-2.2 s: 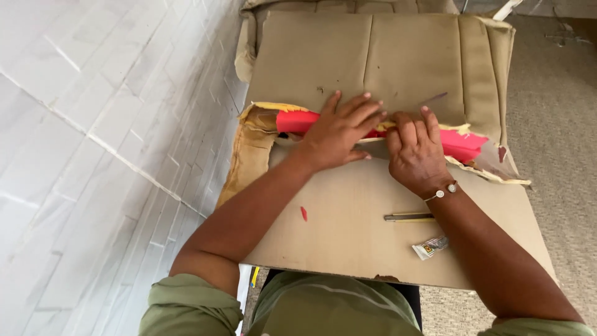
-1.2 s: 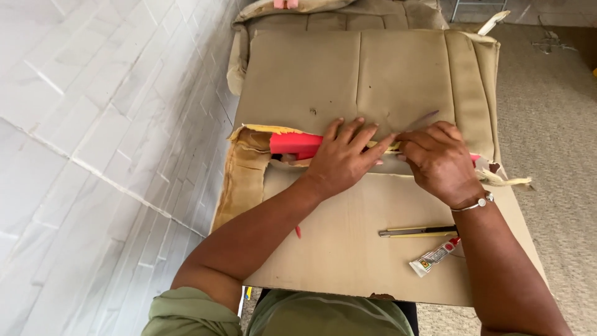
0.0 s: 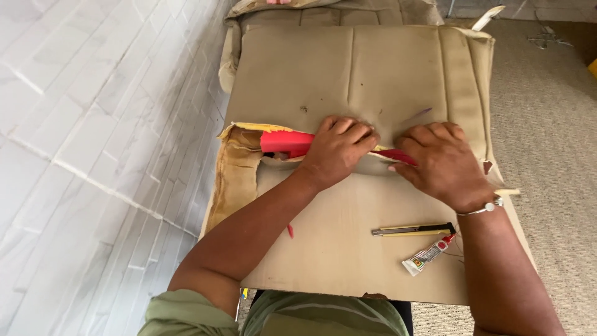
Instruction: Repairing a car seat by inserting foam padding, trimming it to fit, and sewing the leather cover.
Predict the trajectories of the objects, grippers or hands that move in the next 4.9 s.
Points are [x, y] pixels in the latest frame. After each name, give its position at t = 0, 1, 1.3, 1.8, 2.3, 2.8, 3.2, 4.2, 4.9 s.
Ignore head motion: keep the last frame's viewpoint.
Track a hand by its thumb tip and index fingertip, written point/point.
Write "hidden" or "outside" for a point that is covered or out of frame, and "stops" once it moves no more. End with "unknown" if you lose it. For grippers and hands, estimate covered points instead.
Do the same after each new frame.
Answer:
red foam padding: [289, 143] [293, 141] [293, 141] [297, 140] [296, 141] [297, 139] [298, 139] [346, 141] [347, 140]
left hand: [347, 135]/[370, 140] [379, 148]/[373, 154] [378, 148]/[378, 148] [394, 145]/[383, 145] [388, 140]/[383, 144] [392, 142]/[389, 142] [387, 138]/[381, 146] [331, 133]/[335, 124] [338, 137]/[342, 118]
right hand: [395, 167]/[399, 146] [403, 161]/[403, 154] [402, 147]/[409, 151] [408, 152]/[412, 145] [418, 163]/[427, 151] [417, 150]/[431, 151] [407, 140]/[415, 136] [397, 146]/[381, 138] [373, 156]/[369, 152]

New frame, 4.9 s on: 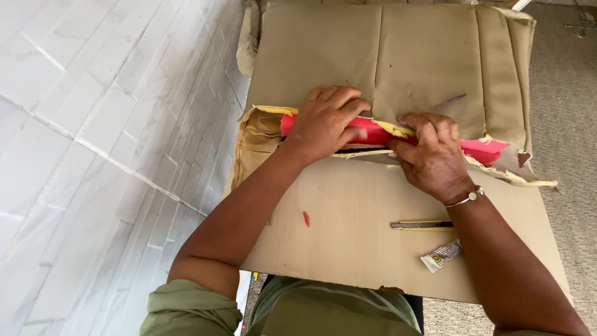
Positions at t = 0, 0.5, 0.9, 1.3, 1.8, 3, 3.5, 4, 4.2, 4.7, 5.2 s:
red foam padding: [368, 131] [367, 131] [377, 134] [299, 133] [306, 133] [322, 134] [323, 132] [325, 131] [326, 131] [305, 131] [305, 131]
left hand: [358, 127]/[364, 107] [353, 140]/[370, 93] [377, 159]/[374, 124] [377, 138]/[376, 130] [382, 141]/[389, 127] [417, 140]/[414, 134] [418, 138]/[414, 135] [428, 135]/[417, 134] [430, 135]/[417, 134] [444, 136]/[444, 133] [444, 133]/[435, 136]
right hand: [394, 149]/[391, 144] [392, 150]/[392, 150] [407, 138]/[404, 140] [404, 134]/[403, 134] [403, 129]/[402, 135] [435, 145]/[439, 139] [446, 144]/[453, 147] [467, 153]/[468, 139] [462, 149]/[463, 141] [460, 139]/[464, 140] [490, 149]/[482, 146]

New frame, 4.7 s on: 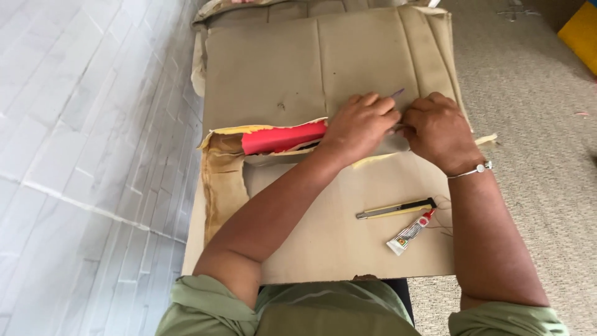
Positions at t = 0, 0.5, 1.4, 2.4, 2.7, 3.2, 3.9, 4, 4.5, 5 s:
long needle with brown thread: hidden [458, 219] [458, 219] [458, 219] [458, 219] [458, 219] [458, 219] [458, 219] [458, 219] [443, 206]
left hand: [389, 127]/[388, 124] [388, 124]/[381, 128] [344, 126]/[341, 125] [346, 129]/[340, 129] [337, 129]/[335, 126] [344, 139]/[336, 128] [347, 125]/[341, 124] [348, 126]/[348, 120] [351, 120]/[356, 123] [341, 123]/[354, 125]
right hand: [405, 128]/[409, 127] [430, 132]/[424, 131] [408, 129]/[413, 123] [371, 126]/[379, 126] [370, 124]/[377, 126] [371, 124]/[380, 126] [373, 123]/[384, 111] [373, 124]/[385, 113] [419, 137]/[414, 134] [429, 219]/[420, 194]

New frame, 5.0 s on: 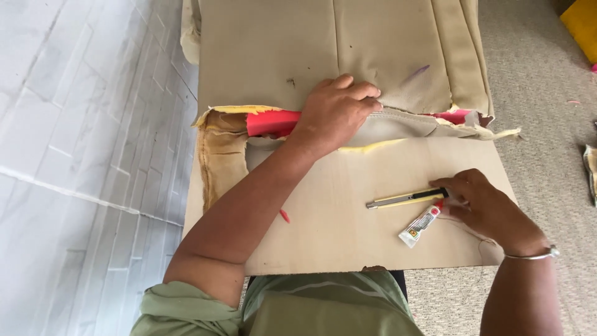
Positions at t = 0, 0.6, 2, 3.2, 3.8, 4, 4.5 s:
yellow and black utility knife: [407, 198] [400, 172] stops
long needle with brown thread: [464, 199] [447, 181] [442, 188] [445, 197] [456, 182] [460, 182] [451, 175]
right hand: [443, 209]/[435, 183] [457, 196]/[450, 190] [452, 166]/[449, 163] [460, 156]/[449, 142] [471, 182]/[465, 183] [476, 170]/[471, 171] [471, 181]/[466, 182]

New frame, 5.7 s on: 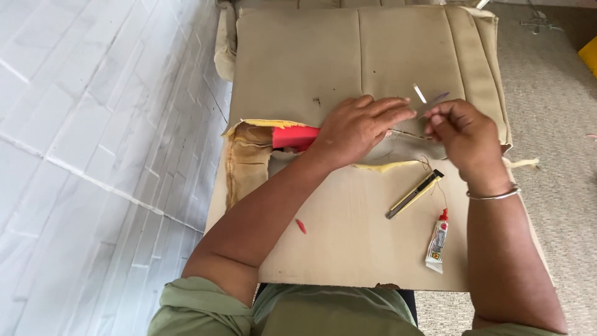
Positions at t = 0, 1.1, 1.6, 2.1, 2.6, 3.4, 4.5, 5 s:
long needle with brown thread: [421, 95] [409, 100] [415, 103] [412, 98] [415, 100] [402, 91] [403, 91] [439, 110]
left hand: [388, 127]/[410, 114] [385, 133]/[417, 110] [383, 128]/[415, 104] [387, 135]/[416, 103] [387, 136]/[421, 112] [386, 131]/[412, 104] [388, 134]/[410, 106] [388, 132]/[401, 127]
right hand: [434, 118]/[427, 117] [416, 128]/[413, 122] [439, 133]/[432, 130] [430, 126]/[422, 131] [407, 133]/[412, 136] [495, 184]/[485, 181] [406, 92]/[402, 90] outside/[589, 115]

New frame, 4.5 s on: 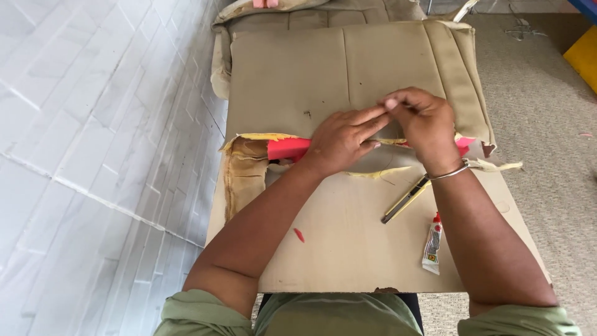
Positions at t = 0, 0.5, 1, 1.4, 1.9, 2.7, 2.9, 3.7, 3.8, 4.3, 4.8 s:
long needle with brown thread: [386, 101] [421, 117] [457, 133] [434, 154] [430, 158] [421, 160] [428, 159] [437, 163] stops
left hand: [377, 142]/[395, 115] [376, 140]/[388, 135] [394, 143]/[390, 139] [398, 149]/[411, 131] [390, 143]/[409, 145] [405, 144]/[399, 144] [403, 144]/[398, 144] [400, 138]/[394, 146] stops
right hand: [390, 101]/[386, 100] [575, 124]/[559, 114] [462, 149]/[448, 144] [449, 161]/[445, 156] [443, 168]/[444, 161] [433, 170]/[434, 164] [436, 168]/[437, 162] [448, 172]/[444, 167] [449, 172]/[444, 167] [455, 172]/[447, 166] [455, 168]/[448, 164]

